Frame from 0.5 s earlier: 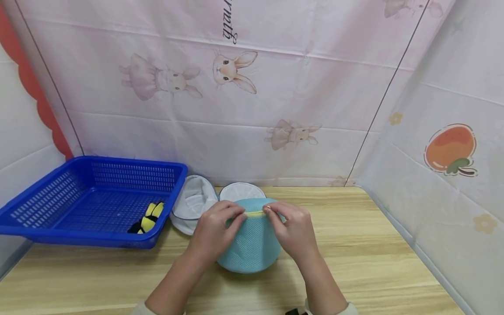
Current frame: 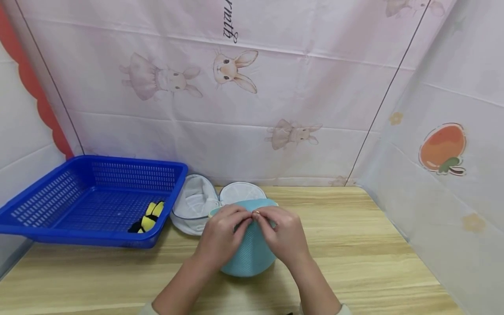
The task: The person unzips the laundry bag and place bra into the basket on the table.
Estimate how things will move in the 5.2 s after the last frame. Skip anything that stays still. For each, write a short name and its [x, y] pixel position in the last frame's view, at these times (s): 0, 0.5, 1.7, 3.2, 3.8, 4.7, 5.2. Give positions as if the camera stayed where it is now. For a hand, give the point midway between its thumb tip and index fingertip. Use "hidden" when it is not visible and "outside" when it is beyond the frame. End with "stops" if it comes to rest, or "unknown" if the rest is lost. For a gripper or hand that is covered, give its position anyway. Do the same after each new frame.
left hand: [249, 218] [243, 212] [244, 213] [243, 212] [250, 216] [242, 210] [250, 216]
right hand: [250, 215] [263, 207] [261, 209] [261, 208] [253, 212] [264, 205] [251, 212]

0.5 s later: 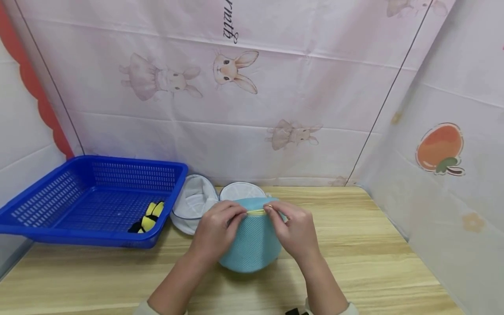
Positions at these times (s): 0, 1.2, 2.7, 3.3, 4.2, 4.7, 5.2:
right hand: [262, 209] [260, 210] [260, 209] [252, 213] [263, 207] [251, 213] [262, 207]

